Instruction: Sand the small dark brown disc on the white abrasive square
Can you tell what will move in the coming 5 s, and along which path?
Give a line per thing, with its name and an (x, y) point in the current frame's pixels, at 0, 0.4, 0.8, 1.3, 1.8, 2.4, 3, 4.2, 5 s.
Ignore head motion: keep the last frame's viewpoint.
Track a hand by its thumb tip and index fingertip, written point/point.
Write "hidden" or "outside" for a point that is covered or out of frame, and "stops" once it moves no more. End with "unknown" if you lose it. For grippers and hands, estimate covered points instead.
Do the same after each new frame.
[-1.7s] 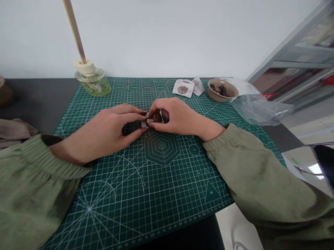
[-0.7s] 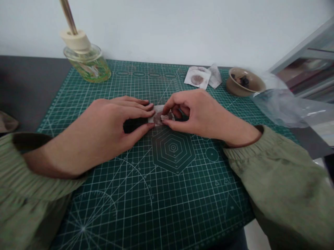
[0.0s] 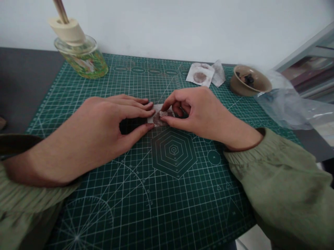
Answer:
small dark brown disc: (163, 115) (157, 117) (164, 119) (157, 119) (159, 110) (158, 114) (158, 118) (157, 116) (159, 113)
left hand: (154, 126)/(161, 119) (154, 126)/(159, 119) (155, 125)/(158, 118) (154, 125)/(158, 118) (152, 121)/(157, 111) (150, 115)/(153, 114) (147, 116)/(153, 116) (147, 117)/(157, 114) (147, 123)/(156, 111)
right hand: (159, 120)/(159, 116) (159, 121)/(159, 117) (158, 121)/(160, 118) (157, 121)/(160, 119) (154, 129)/(159, 113) (155, 140)/(158, 109) (150, 145)/(151, 105) (151, 134)/(160, 111) (154, 122)/(160, 113)

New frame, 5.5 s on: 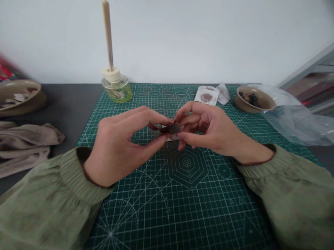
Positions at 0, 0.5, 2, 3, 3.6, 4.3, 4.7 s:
small dark brown disc: (174, 128) (174, 131) (178, 138) (177, 136) (176, 136) (176, 138) (177, 139)
left hand: (170, 129)/(172, 130) (169, 130)/(173, 134) (180, 142)/(179, 139) (179, 147)/(173, 133) (181, 148)/(171, 134) (180, 149)/(171, 135) (180, 147)/(170, 137)
right hand: (170, 152)/(176, 125) (168, 151)/(174, 127) (174, 153)/(179, 134) (173, 152)/(180, 133) (174, 153)/(181, 134) (172, 153)/(180, 135) (173, 155)/(180, 137)

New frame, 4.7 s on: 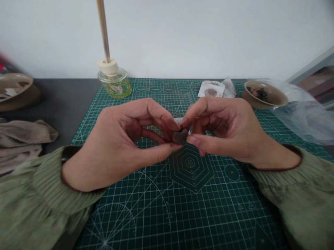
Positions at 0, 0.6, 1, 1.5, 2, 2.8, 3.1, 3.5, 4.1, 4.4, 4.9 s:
small dark brown disc: (180, 137) (180, 137) (181, 135) (178, 130) (179, 129) (179, 128) (180, 127) (179, 128) (182, 129) (180, 130) (176, 128)
left hand: (183, 146)/(172, 135) (186, 144)/(173, 134) (184, 140)/(173, 127) (165, 137)/(171, 129) (167, 138)/(176, 129) (169, 137)/(170, 131) (168, 137)/(168, 133) (172, 138)/(170, 129) (169, 134)/(170, 127) stops
right hand: (176, 155)/(184, 135) (174, 154)/(183, 136) (177, 144)/(183, 129) (175, 135)/(174, 128) (177, 132)/(177, 128) stops

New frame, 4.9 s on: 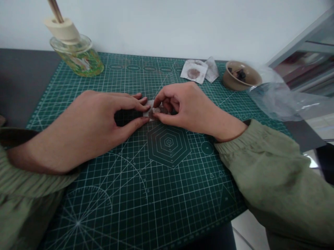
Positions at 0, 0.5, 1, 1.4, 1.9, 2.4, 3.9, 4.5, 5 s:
small dark brown disc: (156, 111) (162, 114) (156, 99) (153, 107) (149, 112) (152, 110) (153, 112) stops
left hand: (147, 118)/(149, 111) (146, 118)/(150, 111) (144, 116)/(152, 104) (145, 105)/(146, 105) (146, 110)/(151, 113) (142, 107)/(147, 111) (145, 111)/(149, 110) (146, 117)/(151, 114) (145, 122)/(158, 121)
right hand: (157, 115)/(158, 113) (157, 116)/(157, 113) (153, 121)/(157, 102) (155, 135)/(155, 100) (142, 135)/(153, 103) (144, 140)/(140, 97) (149, 136)/(154, 103) (144, 135)/(154, 104) (146, 135)/(153, 105)

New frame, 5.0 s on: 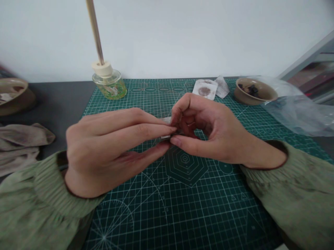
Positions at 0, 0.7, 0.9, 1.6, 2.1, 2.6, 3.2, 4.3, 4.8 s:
small dark brown disc: (175, 133) (176, 134) (176, 134) (180, 137) stops
left hand: (167, 141)/(178, 140) (165, 131)/(172, 129) (164, 133)/(172, 131) (165, 142)/(173, 137) (183, 170)/(184, 147) (165, 142)/(174, 132) (166, 141)/(172, 132) (162, 140)/(171, 135) (165, 138)/(173, 135)
right hand: (167, 154)/(174, 127) (177, 154)/(179, 128) (179, 154)/(180, 128) (170, 161)/(172, 126) (176, 144)/(173, 126) (181, 156)/(184, 134) (181, 157)/(185, 135) (180, 165)/(182, 136) (180, 161)/(183, 135)

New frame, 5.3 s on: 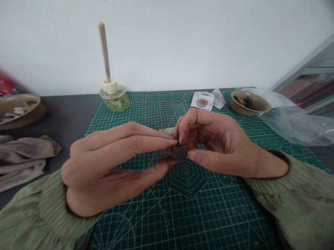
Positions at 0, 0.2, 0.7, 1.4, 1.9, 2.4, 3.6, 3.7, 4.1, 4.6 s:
small dark brown disc: (179, 153) (179, 152) (179, 152) (177, 150) (181, 134) (177, 136) (176, 140) (178, 137) (175, 137) (179, 137)
left hand: (166, 152)/(173, 149) (166, 152)/(173, 148) (165, 150)/(172, 147) (168, 150)/(172, 147) (162, 146)/(169, 136) (167, 144)/(168, 135) (166, 144)/(167, 137) (166, 144)/(166, 137) (166, 145)/(166, 136) (165, 146)/(169, 140)
right hand: (181, 179)/(181, 148) (180, 178)/(181, 148) (188, 186)/(179, 149) (180, 180)/(178, 149) (177, 138)/(175, 134) (173, 140)/(175, 136) (171, 143)/(176, 140) (171, 142)/(177, 140) (169, 143)/(177, 140) (173, 141)/(177, 139)

